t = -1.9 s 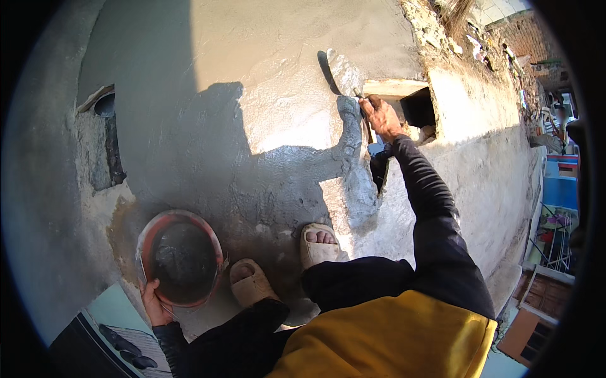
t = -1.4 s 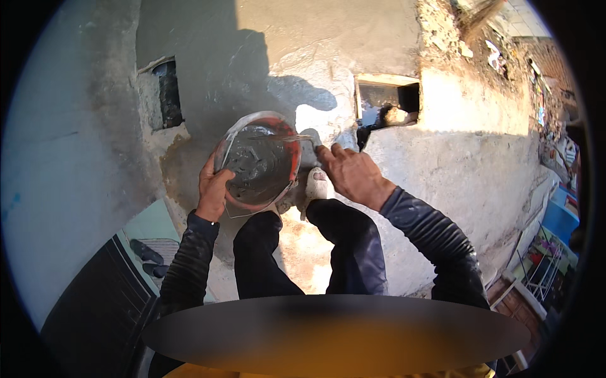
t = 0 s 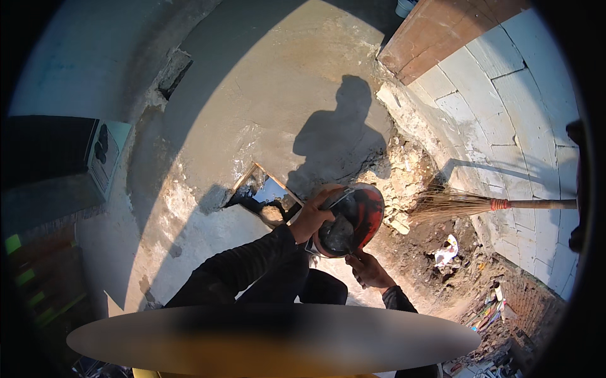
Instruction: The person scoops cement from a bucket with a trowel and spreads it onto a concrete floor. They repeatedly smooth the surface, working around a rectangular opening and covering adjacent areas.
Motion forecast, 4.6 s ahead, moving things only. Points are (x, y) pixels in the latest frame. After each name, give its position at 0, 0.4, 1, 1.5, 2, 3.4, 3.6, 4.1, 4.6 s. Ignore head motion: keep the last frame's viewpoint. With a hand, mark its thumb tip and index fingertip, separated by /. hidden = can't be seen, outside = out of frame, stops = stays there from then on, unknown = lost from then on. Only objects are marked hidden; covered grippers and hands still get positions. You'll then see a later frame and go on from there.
red cement bucket: (346, 220) (325, 207) (279, 249) (287, 255) (291, 254) (291, 255) (290, 255) (288, 250) (288, 244)
pointed metal trowel: (343, 241) (346, 213) (308, 154) (313, 157) (281, 134) (296, 145) (322, 167) (301, 156) (284, 232)
left hand: (332, 220)/(344, 190) (310, 216)/(302, 197) (276, 268)/(266, 263) (289, 275)/(279, 271) (291, 275)/(280, 272) (291, 275)/(281, 272) (289, 276)/(280, 271) (284, 269)/(275, 264) (283, 255)/(273, 252)
right hand: (347, 257)/(347, 263) (363, 227)/(374, 230) (325, 160)/(327, 153) (328, 156)/(329, 148) (286, 132)/(297, 130) (301, 142)/(315, 141) (328, 168)/(338, 163) (315, 156)/(321, 151) (295, 223)/(290, 221)

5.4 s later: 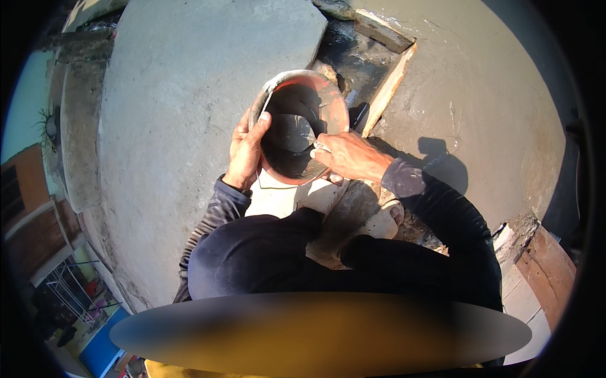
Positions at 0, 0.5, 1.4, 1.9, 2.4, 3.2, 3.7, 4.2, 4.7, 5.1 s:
red cement bucket: (299, 128) (288, 124) (287, 126) (285, 127) (283, 129) (284, 128) (282, 128) (279, 131) (282, 129) (284, 130)
pointed metal trowel: (300, 137) (407, 124) (434, 114) (419, 130) (444, 85) (429, 140) (449, 118) (457, 59) (438, 109) (438, 81)
left hand: (267, 115)/(269, 98) (236, 108)/(250, 98) (236, 106)/(248, 100) (232, 108)/(244, 103) (229, 110)/(240, 103) (229, 108)/(243, 102) (229, 107)/(240, 102) (224, 116)/(237, 112) (227, 112)/(240, 106) (231, 112)/(241, 106)
right hand: (316, 153)/(324, 151) (419, 158)/(423, 150) (447, 130)/(452, 131) (436, 145)/(443, 141) (457, 92)/(466, 99) (440, 155)/(448, 154) (458, 134)/(464, 133) (468, 70)/(475, 76) (448, 124)/(455, 124) (451, 84)/(456, 91)

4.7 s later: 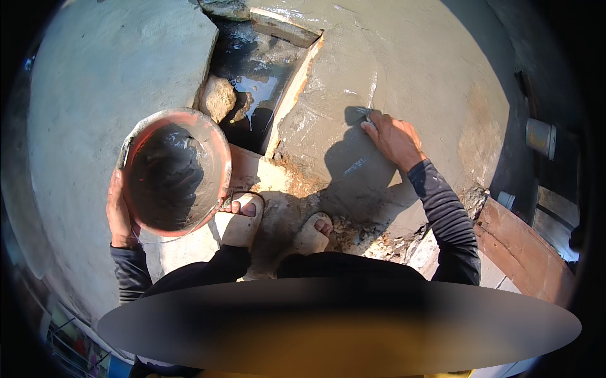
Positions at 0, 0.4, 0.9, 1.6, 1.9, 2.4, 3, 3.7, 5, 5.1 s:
pointed metal trowel: (352, 106) (352, 73) (358, 60) (364, 19) (360, 53) (325, 119) (346, 120) (342, 130) (402, 103) (398, 109)
right hand: (366, 123)/(375, 119) (367, 75)/(374, 80) (376, 71)/(384, 75) (376, 20)/(386, 38) (376, 57)/(390, 73) (346, 137)/(353, 133) (357, 143)/(365, 138) (362, 139)/(368, 137) (409, 124)/(411, 127) (407, 131)/(406, 134)

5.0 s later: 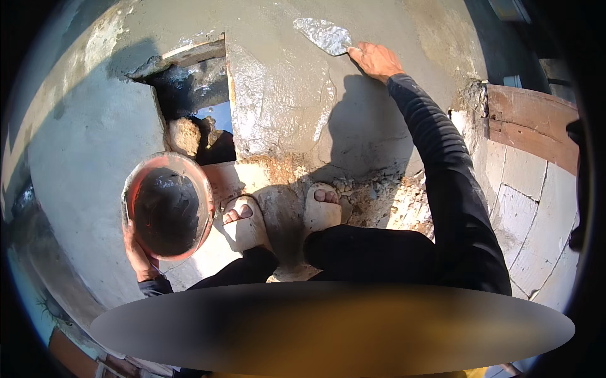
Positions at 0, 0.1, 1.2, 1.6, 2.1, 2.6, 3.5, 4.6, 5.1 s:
red cement bucket: (169, 206) (167, 206) (167, 206) (172, 198) (169, 172) (185, 167) (138, 217) (144, 208) (142, 210)
pointed metal trowel: (334, 42) (334, 49) (306, 63) (274, 17) (176, 127) (212, 175) (319, 51) (326, 27) (308, 1)
left hand: (131, 223)/(136, 207) (129, 222)/(134, 207) (133, 224)/(132, 208) (147, 225)/(137, 202) (152, 196)/(129, 164) (161, 188)/(140, 157) (119, 248)/(113, 236) (121, 241)/(116, 231) (120, 243)/(114, 233)
right hand: (351, 55)/(360, 58) (354, 62)/(360, 67) (325, 69)/(334, 65) (307, 37)/(312, 35) (217, 138)/(212, 122) (230, 180)/(248, 181) (341, 62)/(351, 61) (335, 33)/(335, 51) (324, 3)/(331, 7)

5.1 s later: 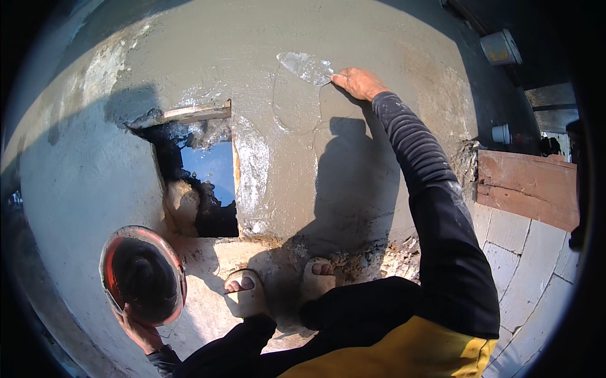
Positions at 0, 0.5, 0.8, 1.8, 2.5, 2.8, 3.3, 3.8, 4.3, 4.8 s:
red cement bucket: (143, 276) (145, 276) (140, 266) hidden (134, 278) (90, 346) hidden hidden hidden (520, 65)
pointed metal trowel: (317, 72) (354, 102) (324, 150) (285, 129) (371, 61) (444, 66) hidden (556, 93) hidden (478, 27)
right hand: (333, 78)/(339, 80) (363, 110)/(370, 124) (347, 154)/(356, 159) (307, 132)/(316, 132) (370, 79)/(377, 84) (468, 96)/(443, 117) unknown

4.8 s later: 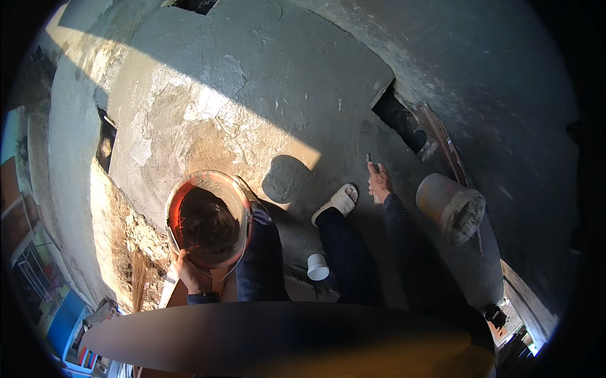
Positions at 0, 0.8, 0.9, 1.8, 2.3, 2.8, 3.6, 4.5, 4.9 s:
red cement bucket: (208, 220) (206, 198) (205, 201) (208, 209) (168, 203) (129, 221) (114, 232) (134, 198) (148, 179)
pointed metal trowel: (369, 156) (237, 112) (240, 131) (259, 107) (178, 175) (133, 205) (112, 200) (162, 198) (173, 179)
left hand: (184, 247)/(178, 238) (192, 231)/(181, 220) (192, 233)/(181, 223) (194, 240)/(184, 233) (170, 231)/(155, 217) (137, 243)/(123, 233) (122, 249)/(107, 236) (138, 213)/(126, 196) (144, 189)/(139, 183)
right hand: (370, 162)/(372, 167) (245, 116)/(255, 110) (250, 132)/(259, 127) (268, 117)/(277, 113) (206, 171)/(188, 159) (137, 185)/(131, 188) (122, 192)/(114, 188) (166, 201)/(180, 197) (178, 177)/(189, 174)

